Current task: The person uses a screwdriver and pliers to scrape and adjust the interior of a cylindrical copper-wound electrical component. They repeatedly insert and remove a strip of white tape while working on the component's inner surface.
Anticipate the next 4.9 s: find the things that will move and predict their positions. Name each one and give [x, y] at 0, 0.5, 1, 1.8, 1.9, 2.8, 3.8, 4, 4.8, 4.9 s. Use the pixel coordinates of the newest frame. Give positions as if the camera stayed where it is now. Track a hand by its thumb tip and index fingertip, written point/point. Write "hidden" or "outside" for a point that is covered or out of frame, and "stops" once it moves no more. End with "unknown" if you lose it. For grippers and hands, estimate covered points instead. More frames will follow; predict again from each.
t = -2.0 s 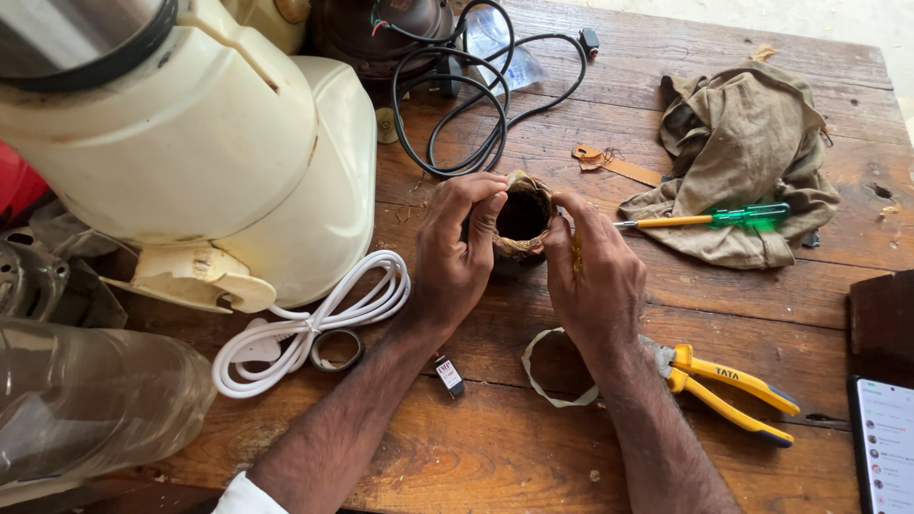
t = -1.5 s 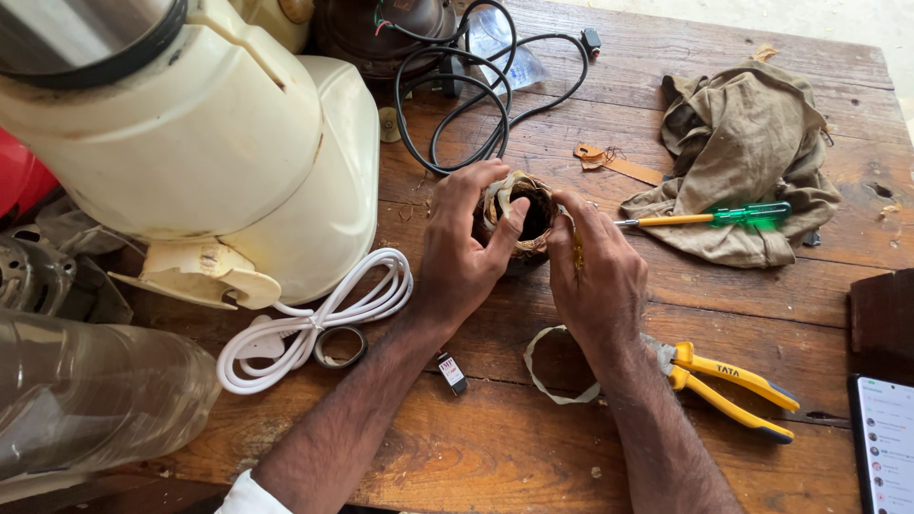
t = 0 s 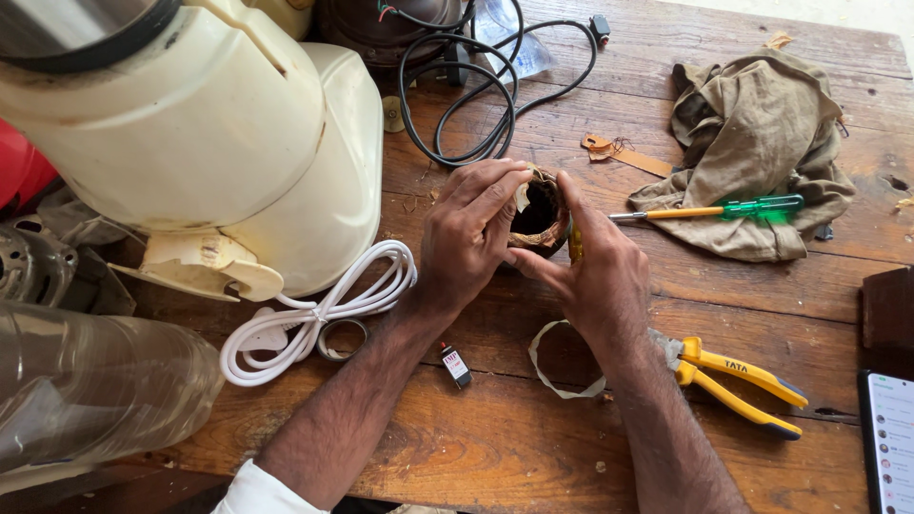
small yellow tester screwdriver: [576, 244] [577, 243] [575, 244] [575, 243] [576, 243] [580, 242] [652, 211] [655, 207] [673, 201] [663, 213]
strip of whitish tape: [523, 196] [524, 201] [522, 201] [511, 192] [512, 193] [529, 205] [536, 204] [537, 202] [532, 205] [537, 211]
left hand: [521, 196]/[527, 170] [520, 197]/[526, 174] [517, 198]/[523, 177] [515, 184]/[517, 164] [515, 184]/[523, 163] [520, 195]/[540, 175] [508, 200]/[508, 175] [512, 189]/[506, 173] [502, 180]/[510, 166] [513, 192]/[513, 180]
right hand: [507, 262]/[567, 173] [511, 265]/[567, 176] [513, 265]/[557, 178] [508, 265]/[560, 176] [510, 265]/[560, 175] [514, 260]/[563, 177] [642, 189]/[688, 142] [642, 188]/[688, 143] [637, 192]/[679, 146] [642, 195]/[688, 150]

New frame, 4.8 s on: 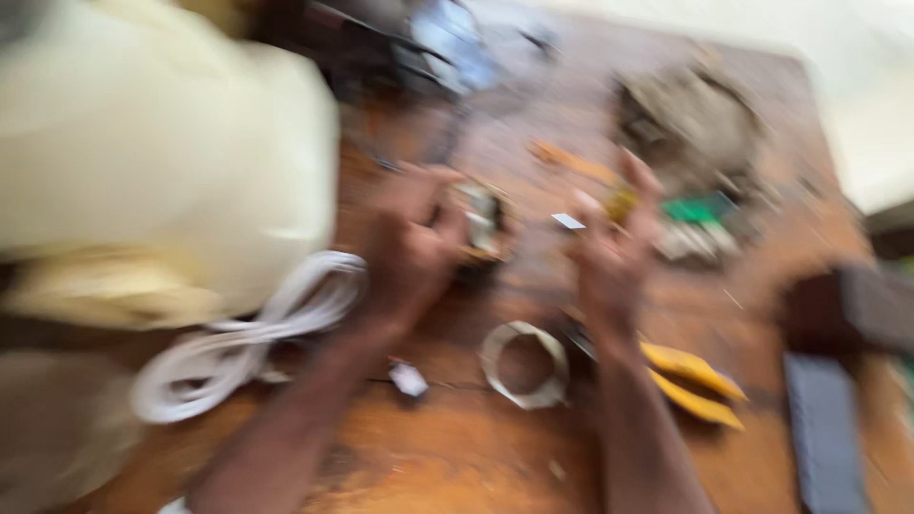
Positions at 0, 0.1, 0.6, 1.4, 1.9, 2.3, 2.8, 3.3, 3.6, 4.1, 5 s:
small yellow tester screwdriver: [617, 208] [609, 221] [627, 219] outside [686, 277] [555, 243] [589, 234] [550, 262] [540, 263] [511, 237] [506, 232]
strip of whitish tape: [481, 216] [487, 221] [468, 218] [471, 220] [483, 216] [479, 214] [488, 188] [458, 183] [448, 178] [451, 189] [447, 191]
left hand: [451, 191]/[458, 176] [462, 203]/[462, 190] [450, 192]/[448, 190] [449, 197]/[452, 190] [465, 203]/[459, 182] [465, 192]/[464, 181] [446, 180]/[451, 172] [433, 170]/[441, 177] [423, 167]/[437, 174] [431, 189]/[439, 187] [424, 184]/[437, 179]
right hand: [584, 201]/[621, 156] [588, 204]/[629, 160] [613, 196]/[660, 149] [903, 502]/outside [650, 270]/[659, 235] [535, 215]/[545, 188] [581, 216]/[615, 193] [541, 249]/[578, 237] [529, 252]/[561, 238] [505, 241]/[519, 196] [487, 244]/[524, 189]

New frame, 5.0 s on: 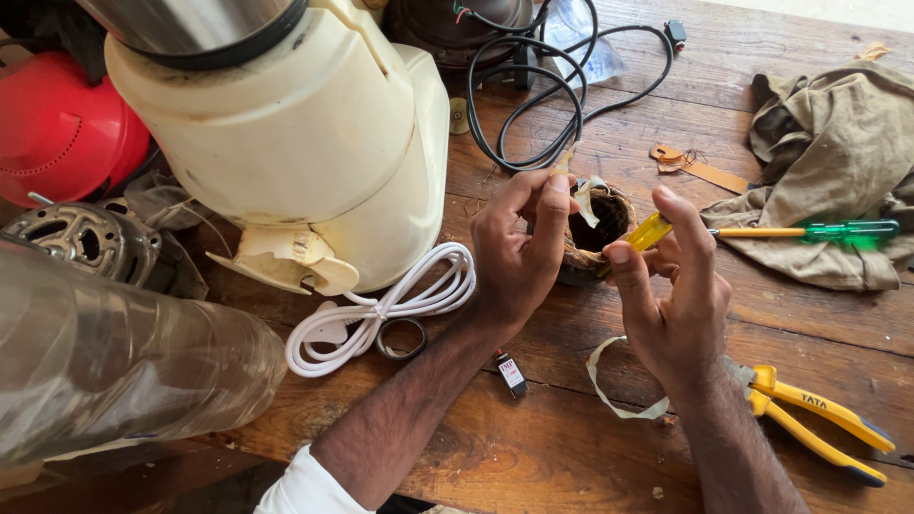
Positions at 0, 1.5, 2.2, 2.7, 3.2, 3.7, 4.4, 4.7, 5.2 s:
small yellow tester screwdriver: [641, 238] [641, 239] [668, 253] [685, 264] [748, 241] [708, 238] stops
strip of whitish tape: [580, 191] [580, 192] [579, 175] [556, 161] [583, 186] [585, 185] [582, 195] [604, 189] [612, 183]
left hand: [558, 183]/[568, 179] [556, 181]/[567, 174] [570, 196]/[564, 186] [563, 185]/[550, 191] [591, 201]/[573, 198] [607, 224]/[575, 192] [596, 202]/[586, 161] [588, 191]/[589, 179] [592, 202]/[588, 189]
right hand: [617, 249]/[667, 194] [602, 244]/[662, 189] [596, 264]/[648, 204] [622, 263]/[685, 228] [710, 231]/[788, 205] [676, 225]/[736, 182] [622, 236]/[655, 189] [564, 270]/[665, 170] [547, 289]/[641, 176]

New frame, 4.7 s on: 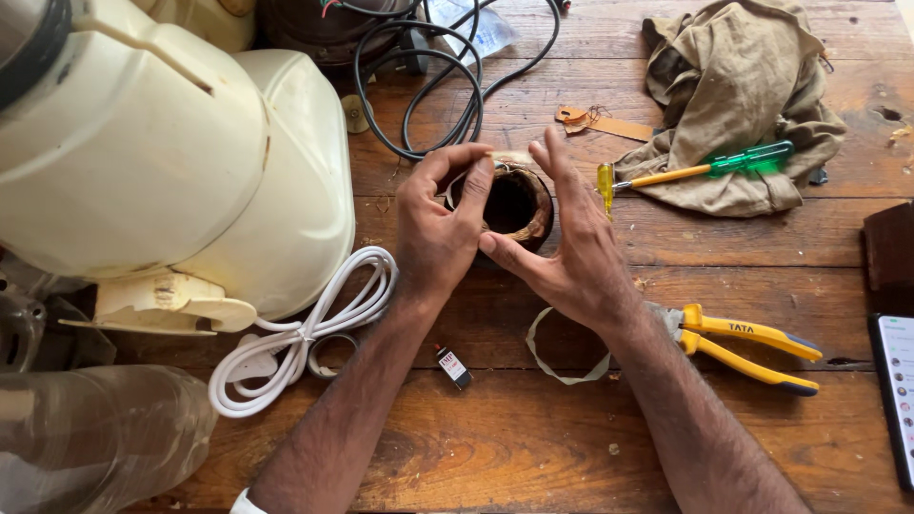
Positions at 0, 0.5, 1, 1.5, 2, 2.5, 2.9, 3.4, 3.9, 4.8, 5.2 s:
copper-wound cylindrical motor stator: [508, 208] [511, 210] [518, 214] [518, 214] [517, 227] [522, 227] [525, 226] [509, 218] stops
strip of whitish tape: [506, 158] [512, 151] [521, 164] [515, 170] [527, 190] [528, 194] [536, 184] [666, 105] [592, 150] [588, 166] [588, 166]
strip of yellowed white tape: hidden hidden hidden hidden hidden hidden hidden [489, 173] [489, 173] [509, 169] [512, 175]
left hand: [488, 164]/[490, 152] [495, 174]/[492, 161] [506, 182]/[504, 163] [504, 181]/[501, 162] [511, 199]/[518, 172] [521, 201]/[522, 183] [520, 197]/[514, 172] [473, 168]/[468, 145] [462, 169]/[454, 152] [480, 178]/[476, 177] [490, 186]/[485, 177]
right hand: [484, 248]/[559, 128] [475, 269]/[541, 138] [481, 261]/[546, 140] [483, 262]/[542, 141] [528, 199]/[528, 150] [534, 193]/[537, 166] [563, 173]/[569, 168] [639, 135]/[644, 168] [624, 144]/[642, 155] [493, 247]/[503, 228] [479, 247]/[489, 212]

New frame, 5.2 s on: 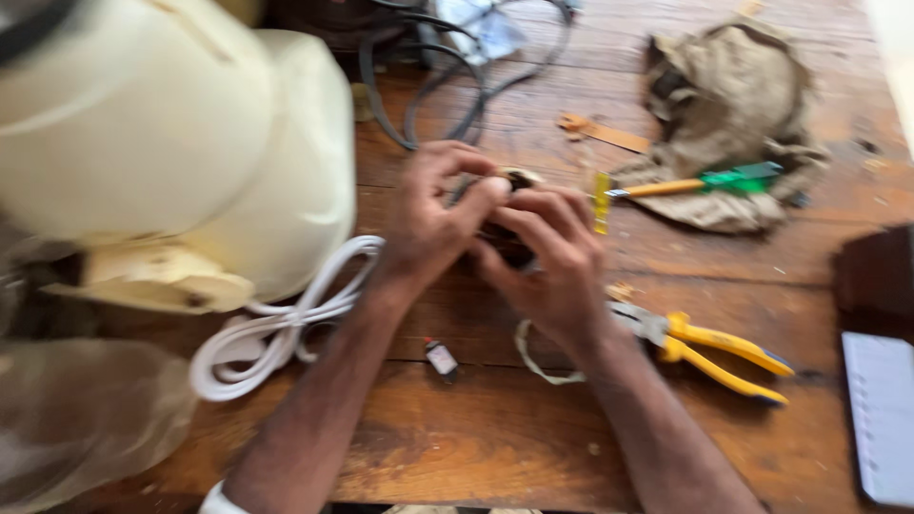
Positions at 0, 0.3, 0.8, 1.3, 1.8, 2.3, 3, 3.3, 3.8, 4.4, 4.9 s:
strip of yellowed white tape: [514, 176] [497, 157] [484, 161] [489, 173] [455, 168] [491, 159] [469, 190] [468, 190] [468, 187] [447, 191] [422, 181]
left hand: [493, 185]/[487, 176] [479, 175]/[472, 173] [470, 179]/[466, 171] [462, 194]/[461, 179] [468, 193]/[456, 159] [486, 183]/[486, 166] [527, 211]/[508, 200] [527, 210]/[507, 191] [525, 219]/[504, 185] [509, 264]/[489, 244] [501, 259]/[487, 241]
right hand: [477, 244]/[491, 210] [467, 249]/[481, 219] [484, 240]/[482, 224] [486, 242]/[484, 233] [481, 237]/[490, 229] [493, 224]/[501, 216] outside outside outside outside outside

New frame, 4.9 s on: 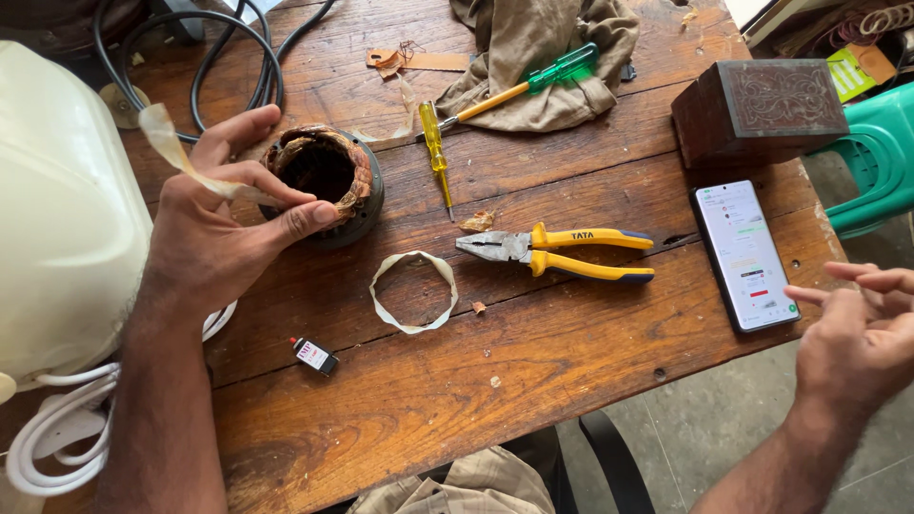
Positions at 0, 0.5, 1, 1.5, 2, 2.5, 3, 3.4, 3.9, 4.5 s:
copper-wound cylindrical motor stator: [323, 181] [324, 183] [327, 176] [321, 169] [318, 170] [300, 230] [307, 233] stops
strip of yellowed white tape: [188, 166] [188, 162] [208, 180] [261, 206] [268, 217] [156, 256] [162, 216] [159, 206] [158, 205] [154, 130]
left hand: [329, 222]/[309, 207] [331, 215]/[317, 201] [340, 204]/[316, 197] [347, 202]/[320, 195] [343, 193]/[323, 194] [259, 128]/[224, 148] [265, 144]/[249, 154] [264, 141]/[246, 142] [265, 144]/[247, 144] [251, 139]/[244, 130]
right hand: [846, 307]/[852, 288] [858, 314]/[867, 290] [533, 257]/[539, 250] [358, 161]/[347, 127] [365, 175]/[348, 141] [335, 229]/[315, 186] [421, 150]/[421, 110] [736, 191]/[805, 166] [667, 223]/[729, 180] [355, 177]/[356, 127]

